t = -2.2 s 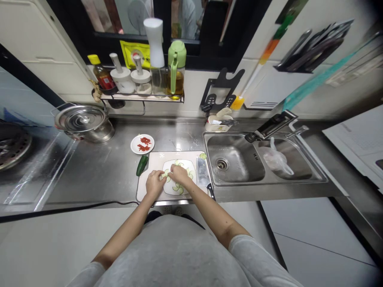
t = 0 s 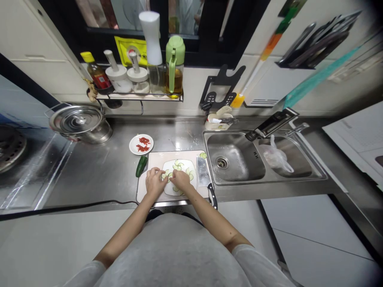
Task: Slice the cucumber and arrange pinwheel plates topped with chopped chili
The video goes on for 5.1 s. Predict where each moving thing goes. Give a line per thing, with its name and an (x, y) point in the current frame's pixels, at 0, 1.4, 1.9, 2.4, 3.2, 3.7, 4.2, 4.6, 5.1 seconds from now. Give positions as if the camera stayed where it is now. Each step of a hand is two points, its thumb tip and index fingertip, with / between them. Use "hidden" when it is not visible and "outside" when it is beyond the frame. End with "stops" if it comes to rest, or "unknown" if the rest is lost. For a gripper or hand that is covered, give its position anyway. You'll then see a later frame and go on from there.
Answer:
red chili piece: hidden hidden hidden hidden (141, 145) (145, 141) (181, 156) (179, 165) (178, 165)
left hand: (166, 176)/(165, 173) (155, 182)/(157, 179) (156, 183)/(157, 179) (156, 181)/(157, 178) (152, 180)/(153, 178) (151, 181)/(151, 179) (161, 173)/(162, 169) (168, 173)/(173, 166) (172, 173)/(178, 166)
right hand: (171, 177)/(173, 177) (207, 175)/(206, 177) (190, 168)/(190, 170) (152, 145)/(151, 146) (143, 144)/(143, 143) (146, 140)/(144, 141) (182, 156)/(180, 157) (181, 165)/(181, 165) (180, 165)/(180, 166)

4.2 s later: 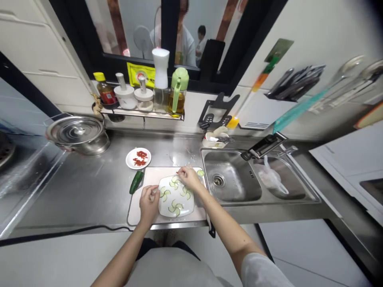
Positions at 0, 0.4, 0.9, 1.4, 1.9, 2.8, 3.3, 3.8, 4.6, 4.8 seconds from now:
red chili piece: (178, 173) (176, 182) (175, 182) (175, 182) (176, 182) hidden hidden hidden hidden hidden
red chili piece: hidden hidden hidden hidden hidden hidden hidden (139, 154) (147, 157) (147, 157)
left hand: (158, 190)/(158, 187) (164, 190)/(169, 183) (168, 190)/(175, 183) (169, 189)/(175, 183) (169, 189)/(175, 183) (158, 197)/(161, 191) (153, 197)/(155, 191) (149, 198)/(151, 193) (150, 190)/(152, 186) (149, 188)/(149, 185)
right hand: (179, 173)/(178, 173) (178, 182)/(177, 182) (177, 182)/(176, 183) (177, 182)/(177, 183) (178, 181)/(178, 182) (152, 158)/(150, 158) (143, 152)/(141, 152) (140, 152)/(138, 153) (147, 157)/(147, 156) (147, 156)/(147, 157)

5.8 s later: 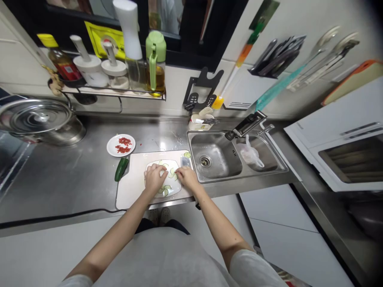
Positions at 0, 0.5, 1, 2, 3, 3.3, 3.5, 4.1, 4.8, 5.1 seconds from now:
red chili piece: hidden hidden hidden hidden hidden hidden (121, 145) (126, 146) (155, 168) (159, 174)
left hand: (166, 171)/(165, 170) (171, 171)/(170, 171) (173, 172)/(171, 172) (172, 171)/(171, 171) (118, 150)/(118, 150) (118, 147)/(120, 146) (122, 146)/(123, 146) (128, 144)/(128, 146) (156, 169)/(155, 168) (154, 171)/(155, 170)
right hand: (177, 173)/(175, 173) (175, 174)/(175, 174) (175, 174)/(175, 175) (177, 172)/(176, 172) (181, 164)/(180, 166) (177, 164)/(176, 167) (178, 165)/(177, 167) (179, 165)/(178, 167) (158, 170)/(157, 170) (161, 173)/(161, 175)

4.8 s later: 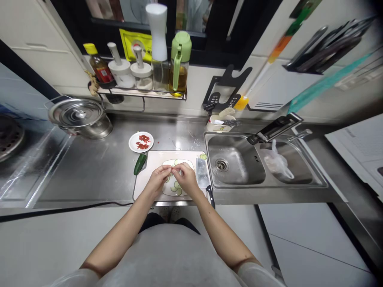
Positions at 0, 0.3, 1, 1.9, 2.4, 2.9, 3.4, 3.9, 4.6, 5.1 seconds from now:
red chili piece: (172, 167) (174, 173) (177, 187) stops
left hand: (173, 168)/(172, 168) (171, 171)/(171, 169) (173, 185)/(173, 183) (177, 185)/(176, 184) (176, 184)/(176, 183) (176, 184)/(175, 183) (173, 182)/(172, 181) (168, 180)/(169, 179) (156, 180)/(158, 180) (155, 181)/(157, 181)
right hand: (174, 170)/(173, 170) (177, 173)/(176, 175) (179, 186)/(179, 189) (180, 186)/(180, 188) (179, 186)/(180, 187) (180, 185)/(181, 187) (186, 173)/(186, 175) (171, 146)/(170, 146) (160, 141)/(158, 141) (160, 140)/(161, 141)

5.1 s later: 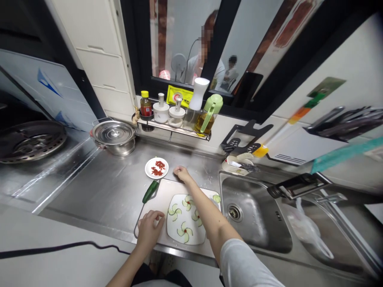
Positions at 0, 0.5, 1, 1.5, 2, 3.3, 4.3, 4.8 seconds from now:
red chili piece: (174, 172) (176, 209) (174, 211) (174, 210) (175, 210) (175, 211) stops
left hand: (162, 217)/(164, 217) (161, 217)/(162, 215) (165, 216)/(166, 215) (164, 217)/(165, 215) (164, 216)/(165, 214) (166, 215)/(167, 214) (162, 224)/(159, 213) (169, 230)/(168, 221)
right hand: (175, 171)/(175, 172) (179, 211)/(177, 210) (176, 210)/(175, 212) (175, 211)/(174, 211) (175, 210)/(175, 211) (176, 212)/(178, 211) (218, 233)/(219, 230) unknown

